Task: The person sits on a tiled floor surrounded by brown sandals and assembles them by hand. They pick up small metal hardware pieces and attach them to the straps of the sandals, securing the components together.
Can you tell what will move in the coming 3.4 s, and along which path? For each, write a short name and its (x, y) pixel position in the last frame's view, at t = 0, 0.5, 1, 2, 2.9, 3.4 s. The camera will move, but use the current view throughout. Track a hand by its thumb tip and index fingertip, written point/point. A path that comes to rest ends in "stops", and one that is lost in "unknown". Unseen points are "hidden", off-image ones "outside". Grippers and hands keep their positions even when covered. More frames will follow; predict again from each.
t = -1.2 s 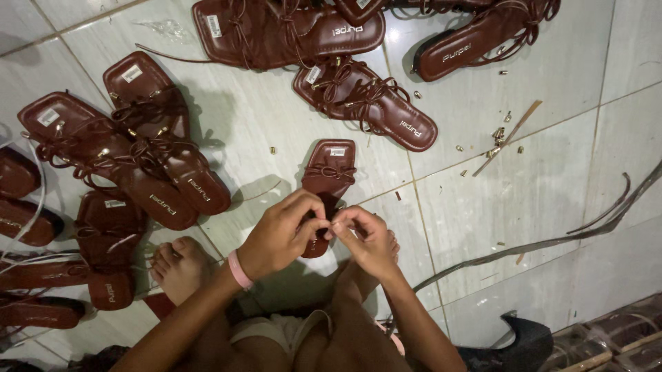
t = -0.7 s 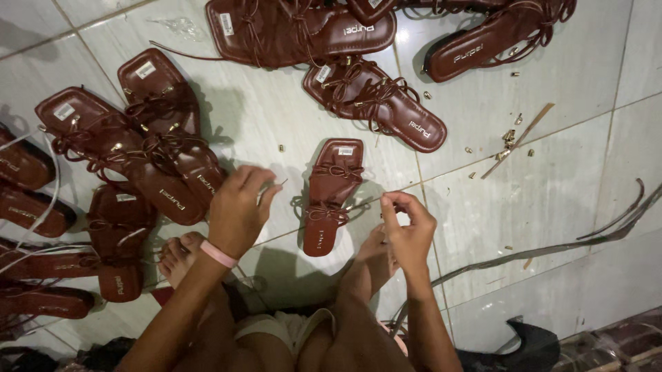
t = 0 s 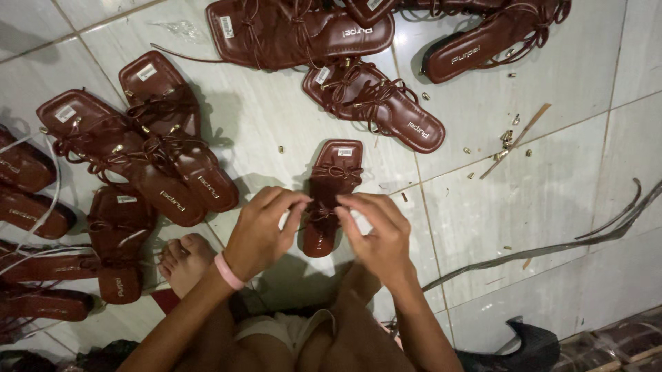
small thin metal piece: (311, 202) (319, 212) (327, 222) (356, 214) (289, 174) (295, 189)
left hand: (299, 209)/(303, 198) (311, 225)/(311, 217) (313, 239)/(314, 233) (342, 230)/(343, 218) (290, 184)/(287, 174) (294, 196)/(290, 185)
right hand: (341, 210)/(344, 197) (328, 220)/(331, 214) (329, 224)/(338, 222) (360, 224)/(364, 215) (405, 207)/(409, 202) (379, 200)/(389, 188)

